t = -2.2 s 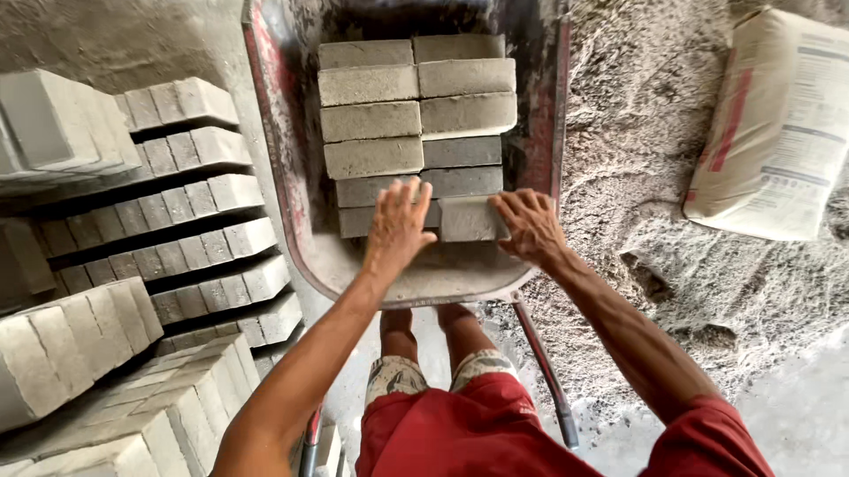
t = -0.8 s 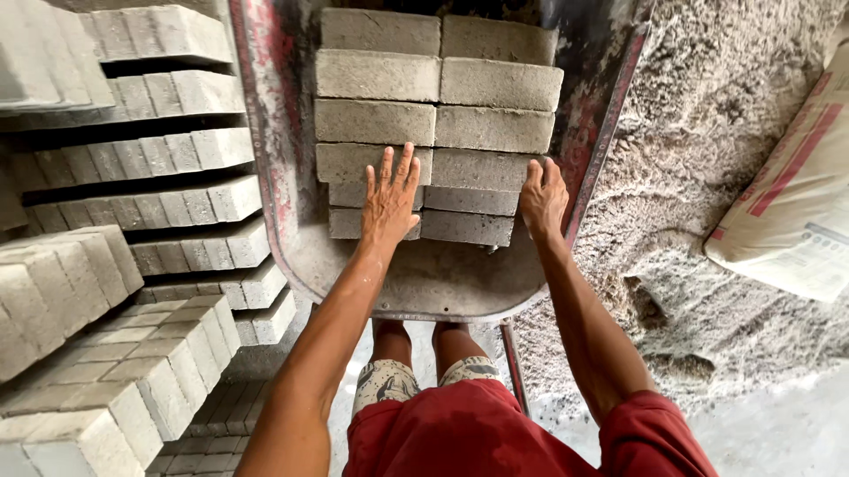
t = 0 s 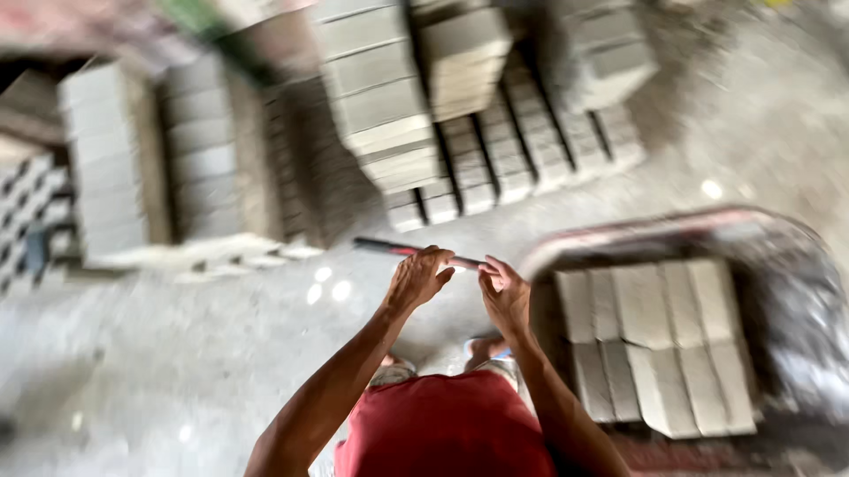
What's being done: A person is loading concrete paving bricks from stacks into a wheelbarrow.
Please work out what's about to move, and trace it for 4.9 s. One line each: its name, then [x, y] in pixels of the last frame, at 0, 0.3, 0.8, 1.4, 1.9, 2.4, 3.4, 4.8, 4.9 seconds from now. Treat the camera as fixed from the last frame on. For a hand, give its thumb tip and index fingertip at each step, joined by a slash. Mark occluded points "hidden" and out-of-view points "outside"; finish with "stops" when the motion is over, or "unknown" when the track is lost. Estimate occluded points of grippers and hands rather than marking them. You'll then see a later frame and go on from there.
gray concrete paving brick: [212, 225] [212, 225] [212, 225] [212, 225] [235, 235] [226, 233] [216, 232] [527, 338] [567, 330]
left hand: [453, 273]/[452, 259] [283, 291]/[280, 278] [161, 271]/[161, 262] [144, 228]/[144, 229] [192, 236]/[196, 236] [189, 227]/[193, 239] [200, 243]/[205, 222] [518, 328]/[545, 331] [570, 320]/[586, 326]
right hand: [480, 271]/[483, 256] [287, 274]/[281, 261] [191, 242]/[182, 233] [186, 196]/[204, 201] [267, 227]/[274, 218] [244, 213]/[261, 232] [214, 232]/[205, 217] [507, 354]/[546, 343] [548, 343]/[581, 334]

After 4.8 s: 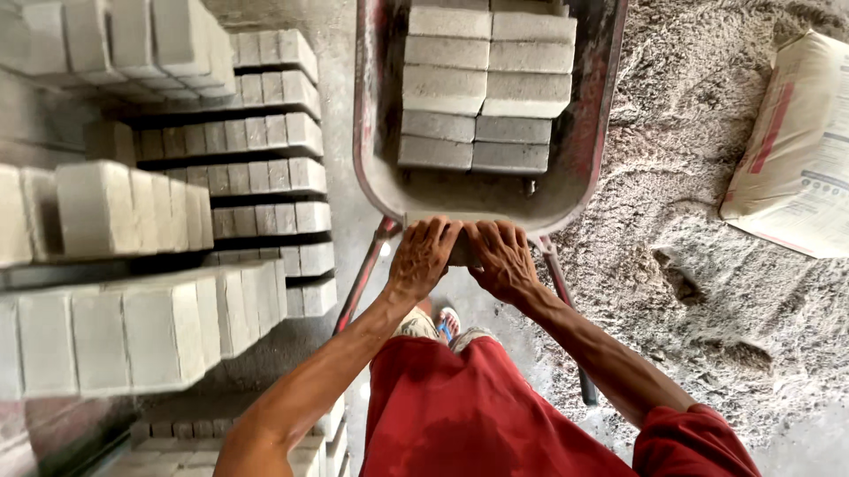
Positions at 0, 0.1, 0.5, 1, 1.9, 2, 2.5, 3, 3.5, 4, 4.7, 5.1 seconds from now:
gray concrete paving brick: [460, 238] [460, 192] [450, 132] [446, 127] [439, 121] stops
left hand: [447, 252]/[454, 226] [448, 196]/[456, 182] [443, 116]/[446, 106] [435, 105]/[442, 94] [400, 143]/[393, 136] [380, 171]/[371, 169] outside outside outside outside outside outside
right hand: [474, 268]/[468, 226] [469, 220]/[465, 186] [460, 155]/[456, 117] [456, 140]/[450, 104] [407, 135]/[402, 119] [383, 169]/[373, 153] [333, 451]/[307, 458] outside outside outside outside outside

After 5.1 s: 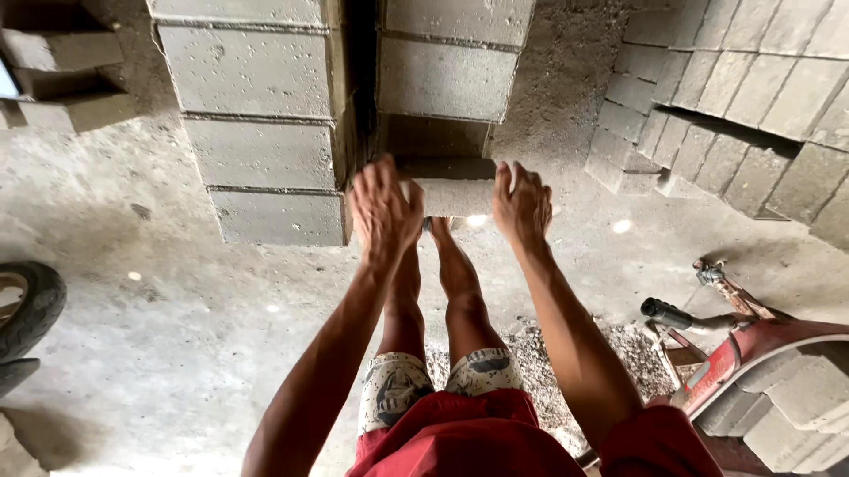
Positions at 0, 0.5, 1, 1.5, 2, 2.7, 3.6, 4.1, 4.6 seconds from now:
gray concrete paving brick: [444, 186] [443, 192] [557, 397] outside outside [785, 463] stops
left hand: [407, 182]/[389, 162] [424, 198]/[438, 181] [508, 399]/[580, 387] outside outside outside outside outside outside/[673, 470]
right hand: [503, 164]/[514, 168] [456, 227]/[455, 181] [540, 424]/[590, 399] outside outside [771, 464]/[804, 462] outside outside outside

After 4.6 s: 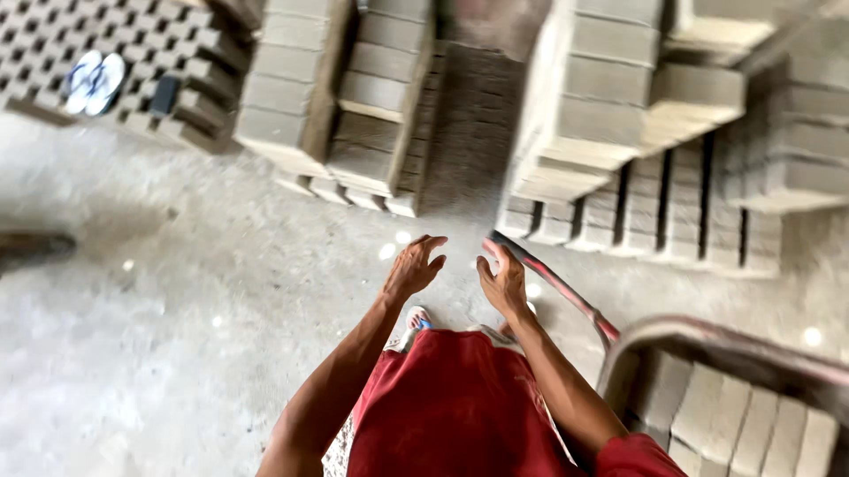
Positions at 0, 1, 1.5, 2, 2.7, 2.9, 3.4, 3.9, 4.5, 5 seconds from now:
gray concrete paving brick: [374, 94] [374, 94] [381, 94] [373, 137] [370, 123] [369, 122] [378, 151] [481, 308] [626, 399] [707, 407]
left hand: [443, 258]/[447, 242] [323, 89]/[320, 84] [354, 79]/[348, 84] [346, 121]/[348, 134] [354, 115]/[367, 104] [355, 107]/[364, 102] [352, 151]/[379, 131] [471, 288]/[499, 296] [611, 374]/[651, 398] [721, 397]/[736, 405]
right hand: [478, 259]/[482, 241] [381, 104]/[388, 97] [407, 86]/[415, 102] [398, 125]/[405, 145] [371, 138]/[378, 111] [374, 145]/[378, 116] [370, 166]/[388, 138] [457, 316]/[500, 314] [608, 406]/[651, 417] [680, 411]/[724, 420]

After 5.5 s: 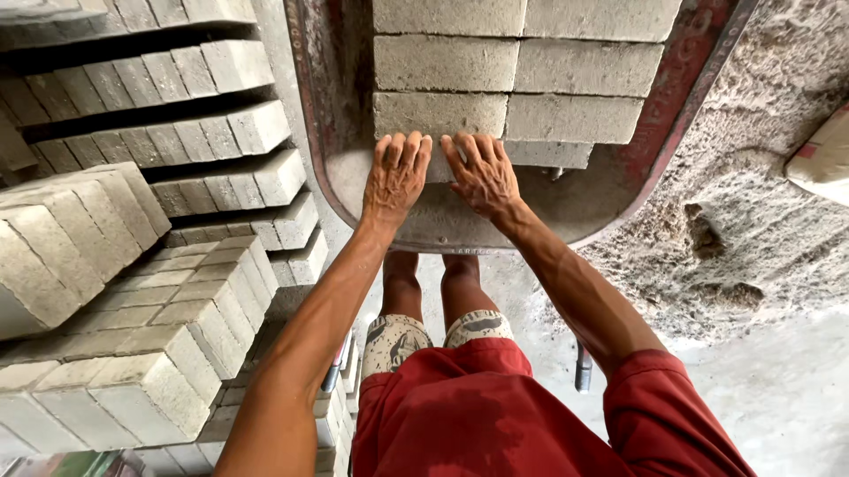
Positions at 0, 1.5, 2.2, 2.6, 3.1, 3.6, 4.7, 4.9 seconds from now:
gray concrete paving brick: [217, 468] [217, 468] [217, 468] [217, 468] [208, 464] [243, 476] [265, 473] outside
left hand: [425, 150]/[427, 137] outside outside outside outside/[222, 471] outside outside outside
right hand: [458, 188]/[445, 141] outside outside outside [199, 468]/[198, 448] outside/[233, 461] [274, 476]/outside outside

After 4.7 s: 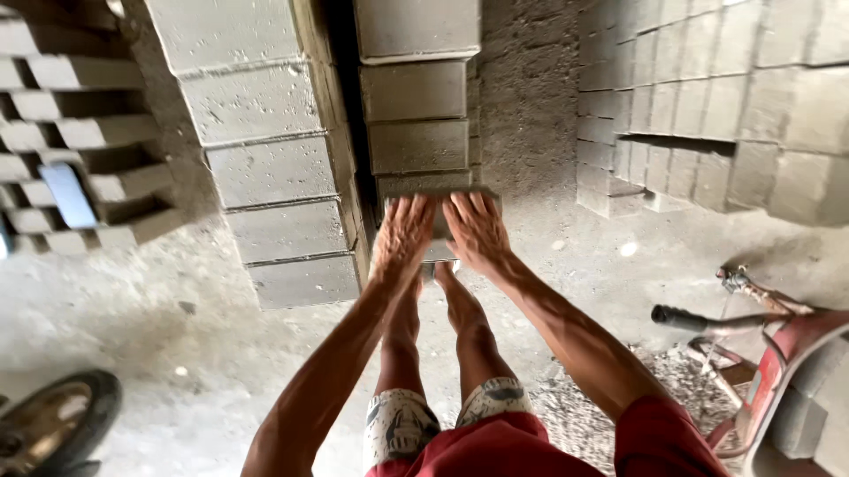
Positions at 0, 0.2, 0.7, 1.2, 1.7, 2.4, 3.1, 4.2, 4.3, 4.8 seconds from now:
gray concrete paving brick: [442, 216] [484, 296] outside outside outside [844, 471] [832, 462] hidden hidden hidden
left hand: [424, 222]/[433, 201] [455, 309]/[479, 285] outside outside outside outside outside [647, 459]/[639, 439] [628, 461]/[618, 439] [531, 374]/[515, 341]
right hand: [452, 240]/[448, 206] [492, 335]/[501, 305] outside outside outside [835, 476]/outside outside [725, 475]/[720, 455] [701, 466]/[693, 445] [621, 321]/[609, 292]

